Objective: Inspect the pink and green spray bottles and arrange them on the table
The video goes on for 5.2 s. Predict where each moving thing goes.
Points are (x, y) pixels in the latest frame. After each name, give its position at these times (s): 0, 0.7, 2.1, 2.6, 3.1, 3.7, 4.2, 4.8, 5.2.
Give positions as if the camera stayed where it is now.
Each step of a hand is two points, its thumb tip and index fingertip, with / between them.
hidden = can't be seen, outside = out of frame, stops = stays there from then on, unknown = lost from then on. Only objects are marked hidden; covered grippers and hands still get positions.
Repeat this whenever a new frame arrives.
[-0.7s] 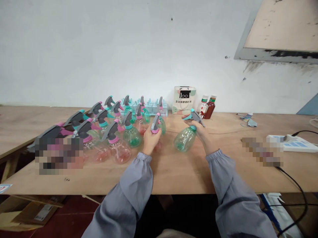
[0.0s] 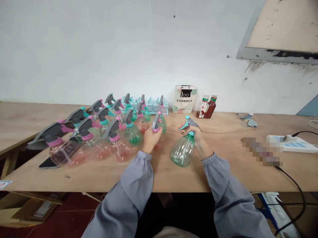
green spray bottle: (183, 146) (181, 145) hidden (217, 119) (216, 118) (214, 116) stops
pink spray bottle: (157, 135) (157, 134) (157, 134) (158, 135) (161, 137) (182, 140) (185, 145) (181, 149) (181, 150)
green spray bottle: (163, 124) (163, 124) (163, 124) (163, 124) (163, 124) (163, 124) (159, 120) (160, 131) (161, 132)
left hand: (160, 128)/(159, 128) (160, 128)/(159, 130) (160, 128)/(159, 131) (163, 129)/(161, 132) (170, 134)/(164, 129) (189, 154)/(178, 134) (167, 124)/(154, 114) (167, 138)/(157, 127) (168, 139)/(158, 128)

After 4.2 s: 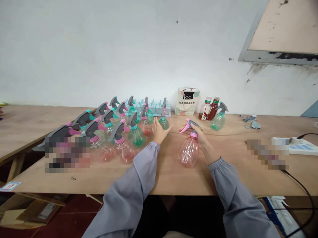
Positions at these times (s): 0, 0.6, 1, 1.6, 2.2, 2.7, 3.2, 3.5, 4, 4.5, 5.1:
pink spray bottle: (189, 148) (186, 152) (186, 153) (186, 157) (185, 152) (197, 145) (227, 136) (229, 135) (229, 128) stops
green spray bottle: (163, 123) (165, 134) (166, 134) (166, 135) (165, 134) (165, 134) (166, 135) (166, 134) (166, 134) (168, 136) (186, 142)
left hand: (171, 127)/(158, 116) (170, 141)/(161, 130) (171, 141)/(162, 130) (171, 141)/(162, 130) (171, 141)/(162, 130) (171, 141)/(162, 130) (171, 141)/(162, 130) (171, 141)/(162, 130) (171, 141)/(162, 130) (175, 142)/(164, 131) (169, 118)/(162, 111)
right hand: (190, 123)/(184, 126) (189, 135)/(185, 132) (190, 135)/(187, 132) (189, 136)/(187, 134) (189, 135)/(187, 129) (200, 126)/(197, 124) (223, 129)/(227, 127) (223, 136)/(230, 134) (224, 128)/(234, 129) (199, 135)/(202, 128) (181, 134)/(180, 124)

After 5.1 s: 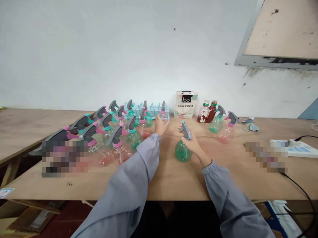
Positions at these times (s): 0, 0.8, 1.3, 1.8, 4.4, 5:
green spray bottle: (183, 146) (183, 148) (178, 143) (179, 145) hidden (242, 145)
pink spray bottle: (163, 117) (163, 135) (159, 140) (159, 140) (160, 140) (172, 142)
left hand: (168, 121)/(161, 114) (167, 136)/(162, 132) (163, 140)/(159, 134) (164, 140)/(159, 134) (164, 140)/(159, 135) (175, 151)/(170, 136)
right hand: (180, 137)/(178, 127) (186, 126)/(180, 124) (178, 124)/(177, 120) (181, 126)/(178, 123) unknown

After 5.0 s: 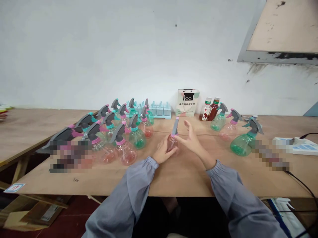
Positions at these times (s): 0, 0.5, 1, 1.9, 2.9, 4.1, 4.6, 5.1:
pink spray bottle: (173, 139) (181, 143) (184, 146) hidden (180, 152) hidden (204, 122) (204, 121)
pink spray bottle: (125, 149) (125, 149) (146, 147) (158, 134) (158, 134) (162, 146) (163, 140) (166, 136)
left hand: (176, 148)/(171, 134) (125, 141)/(105, 136) (152, 141)/(149, 139) (163, 131)/(157, 127) (162, 131)/(157, 127) (160, 140)/(167, 139) (165, 136)/(165, 133) (171, 138)/(167, 130)
right hand: (176, 136)/(183, 121) (177, 133)/(176, 125) (185, 129)/(181, 125) unknown

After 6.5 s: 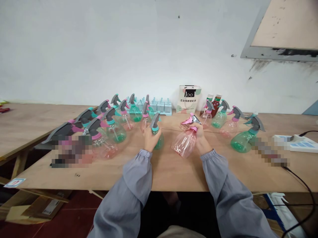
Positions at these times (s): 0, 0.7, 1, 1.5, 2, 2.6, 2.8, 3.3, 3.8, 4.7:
pink spray bottle: (185, 140) (184, 143) (183, 143) (182, 143) (175, 135) (168, 127) (169, 127) (167, 130) (165, 131) (164, 131)
green spray bottle: (157, 136) (158, 136) (158, 136) (157, 136) (159, 137) (172, 146) (172, 147) (174, 147) (189, 139) (186, 141)
left hand: (161, 129)/(158, 128) (161, 128)/(159, 128) (160, 129)/(158, 128) (161, 129)/(159, 128) (161, 129)/(160, 129) (173, 140)/(173, 135) (173, 141)/(172, 133) (171, 140)/(172, 132) (170, 137)/(170, 131) (170, 136)/(170, 131)

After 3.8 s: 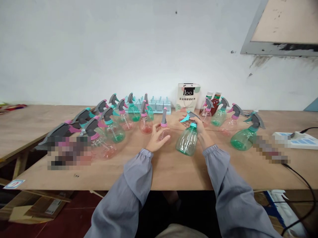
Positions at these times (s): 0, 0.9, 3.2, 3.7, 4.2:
green spray bottle: (188, 138) (186, 140) hidden (214, 126) (214, 125)

